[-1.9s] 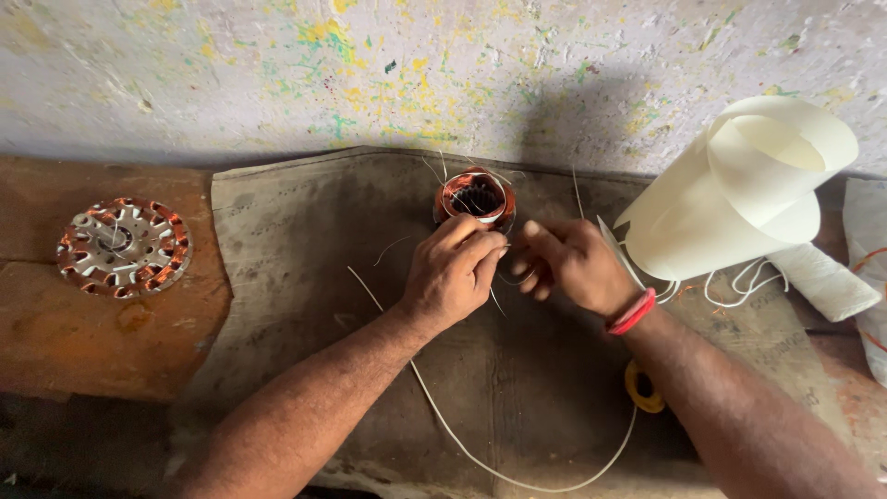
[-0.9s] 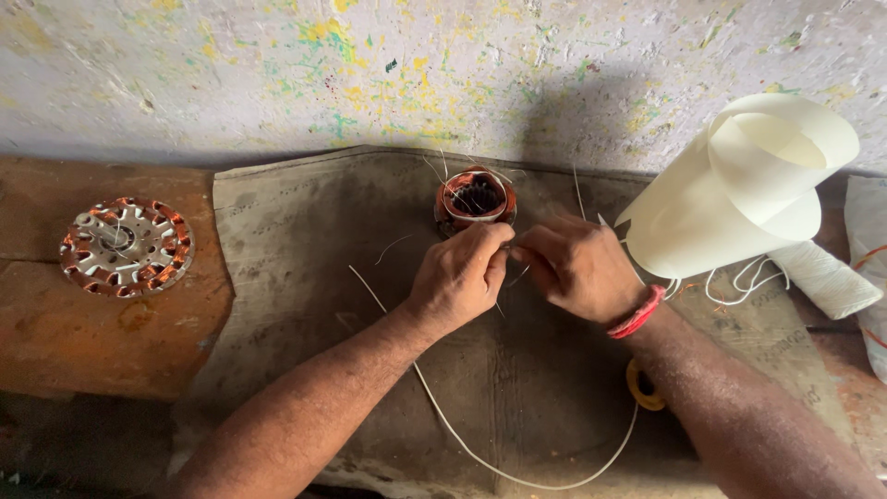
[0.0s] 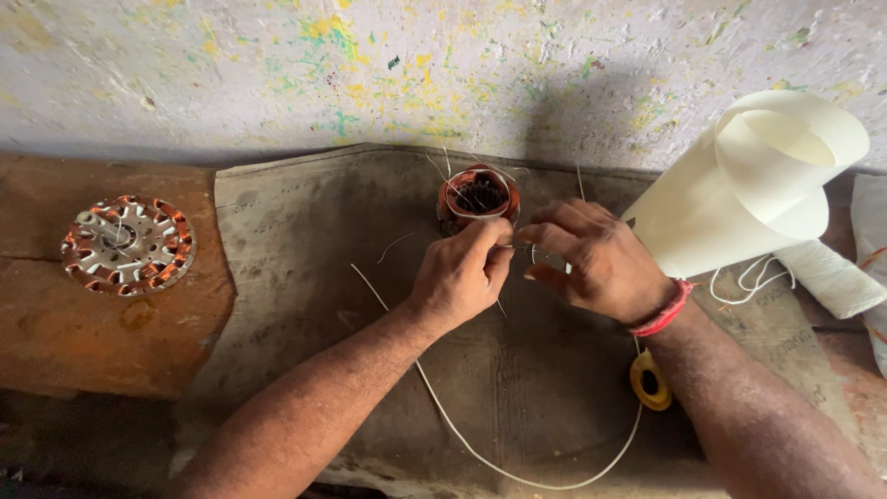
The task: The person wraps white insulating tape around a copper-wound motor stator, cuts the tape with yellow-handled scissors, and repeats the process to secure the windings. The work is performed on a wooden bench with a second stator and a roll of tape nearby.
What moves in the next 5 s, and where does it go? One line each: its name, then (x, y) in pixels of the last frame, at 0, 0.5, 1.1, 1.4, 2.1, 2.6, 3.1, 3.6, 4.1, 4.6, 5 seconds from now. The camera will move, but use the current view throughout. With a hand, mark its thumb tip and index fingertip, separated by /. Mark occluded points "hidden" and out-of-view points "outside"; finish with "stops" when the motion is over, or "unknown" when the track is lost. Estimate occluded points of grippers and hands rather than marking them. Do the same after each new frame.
curved white insulation strip: (568, 268) (571, 272) (574, 278) (571, 282) (564, 291) (557, 278) (549, 263) (547, 292) stops
right hand: (533, 274)/(523, 234) (531, 263)/(526, 247) (552, 208)/(556, 228) (534, 278)/(529, 237) (534, 225)/(530, 240) (536, 259)/(536, 245) (548, 246)/(539, 217) (532, 231)/(526, 260) (537, 259)/(530, 239) (552, 241)/(547, 220) (530, 254)/(539, 255)

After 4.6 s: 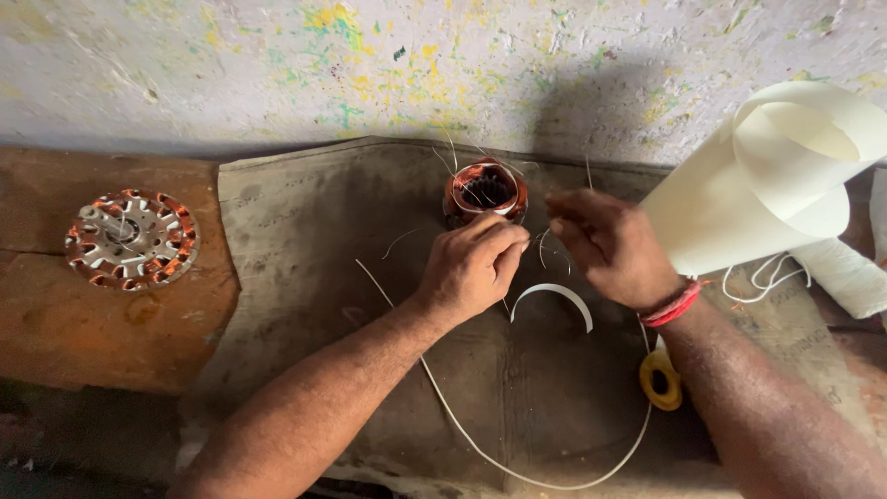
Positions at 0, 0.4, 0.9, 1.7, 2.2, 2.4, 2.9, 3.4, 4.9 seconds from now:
right hand: (557, 233)/(552, 212) (535, 247)/(544, 248) (556, 254)/(541, 226) (554, 250)/(545, 221) (543, 225)/(533, 257) (557, 238)/(549, 220) (537, 242)/(543, 250) (540, 261)/(538, 233) (563, 244)/(549, 214)

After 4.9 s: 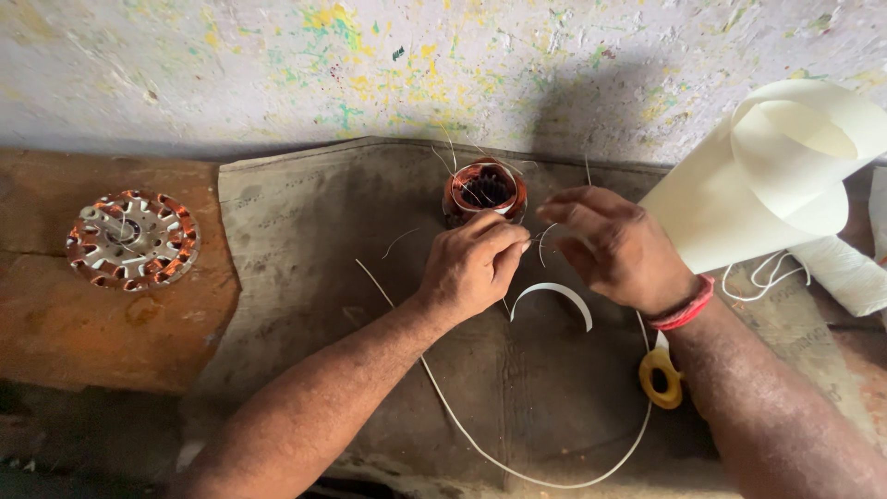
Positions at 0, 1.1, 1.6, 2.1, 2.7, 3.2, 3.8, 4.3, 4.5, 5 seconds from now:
thin wire ends: (542, 240) (540, 252) (542, 240) (561, 245) (539, 252) (543, 238) (536, 239) (538, 252) stops
right hand: (563, 245)/(548, 215) (539, 238)/(552, 245) (558, 251)/(547, 225) (543, 234)/(535, 259) (544, 247)/(547, 238) (558, 237)/(552, 210) (548, 221)/(539, 248) (543, 246)/(555, 241) (543, 226)/(538, 258) (544, 258)/(548, 239)

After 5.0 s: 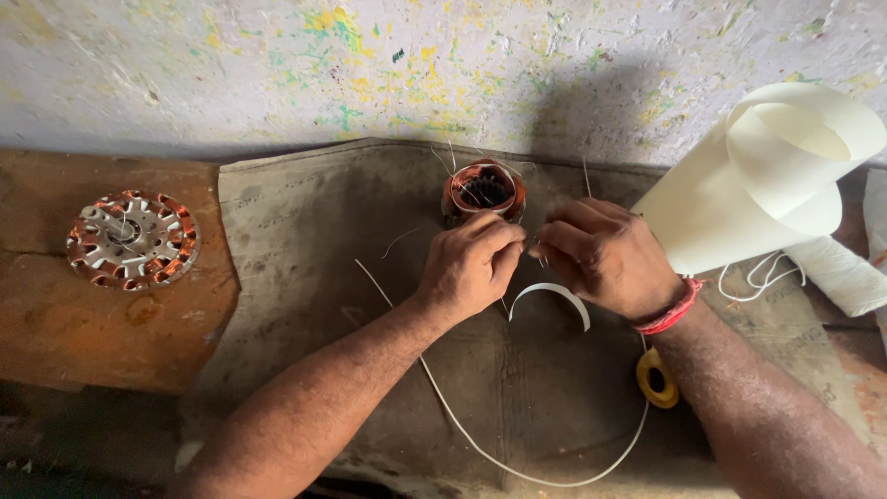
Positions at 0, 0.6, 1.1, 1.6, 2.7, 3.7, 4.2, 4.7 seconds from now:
right hand: (542, 258)/(545, 239) (570, 240)/(554, 206) (539, 240)/(540, 259) (553, 247)/(541, 223) (547, 253)/(549, 241) (546, 245)/(540, 240) (544, 236)/(550, 229) (542, 231)/(554, 225)

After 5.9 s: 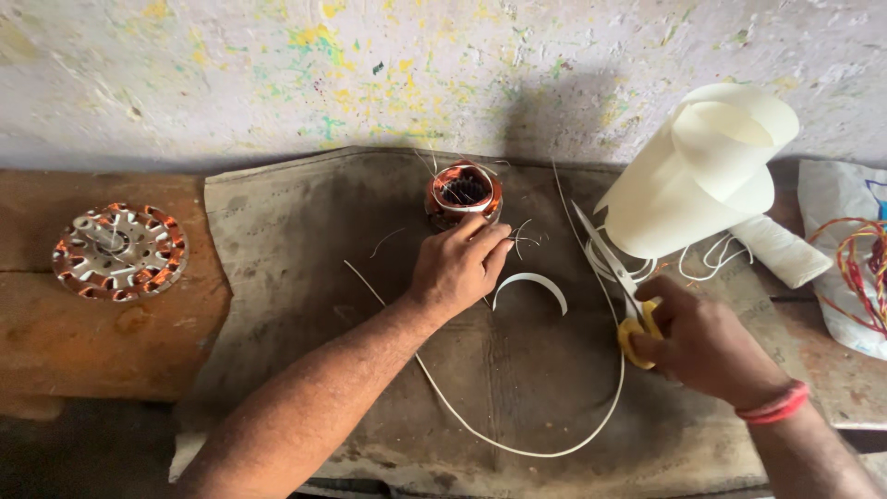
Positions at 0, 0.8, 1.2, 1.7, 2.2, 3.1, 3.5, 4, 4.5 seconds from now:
yellow-handled scissors: (628, 295) (568, 368) (560, 364) (559, 365) (599, 357) (647, 355) stops
left hand: (510, 242)/(505, 228) (508, 240)/(505, 230) (505, 242)/(503, 232) (504, 242)/(504, 232) (500, 241)/(498, 213) (491, 231)/(497, 205) (483, 237)/(476, 225) (483, 235)/(474, 229) (489, 232)/(486, 225)
right hand: (628, 337)/(640, 301) (620, 424)/(573, 365) (592, 400)/(564, 348) (587, 403)/(564, 352) (616, 391)/(602, 347) (534, 292)/(533, 264) (520, 243)/(533, 234) (523, 263)/(535, 251) (517, 267)/(529, 252)

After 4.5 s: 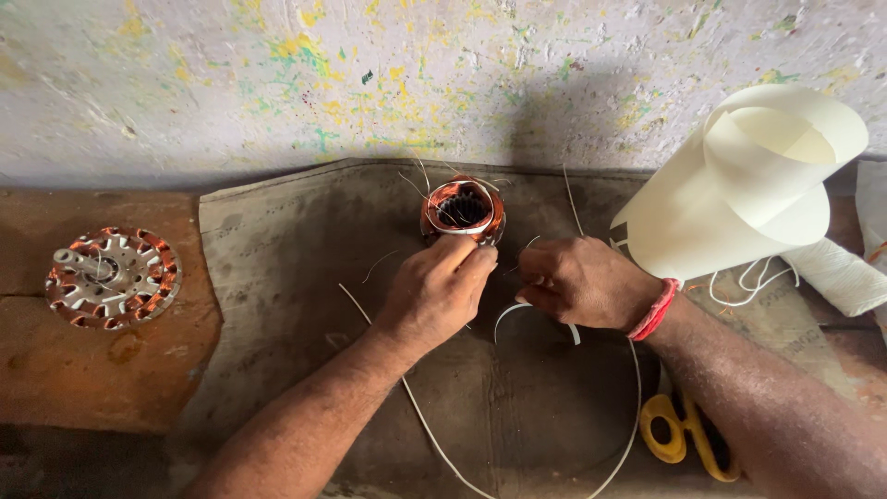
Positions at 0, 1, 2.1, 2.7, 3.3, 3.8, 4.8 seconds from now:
left hand: (491, 262)/(487, 255) (491, 265)/(471, 263) (474, 258)/(447, 241) (476, 239)/(443, 248) (460, 232)/(441, 237) (460, 229)/(441, 234) (439, 243)/(434, 228)
right hand: (523, 300)/(537, 282) (519, 302)/(518, 278) (510, 288)/(491, 248) (505, 291)/(481, 240) (502, 298)/(476, 235) (504, 288)/(484, 250) (511, 281)/(494, 232)

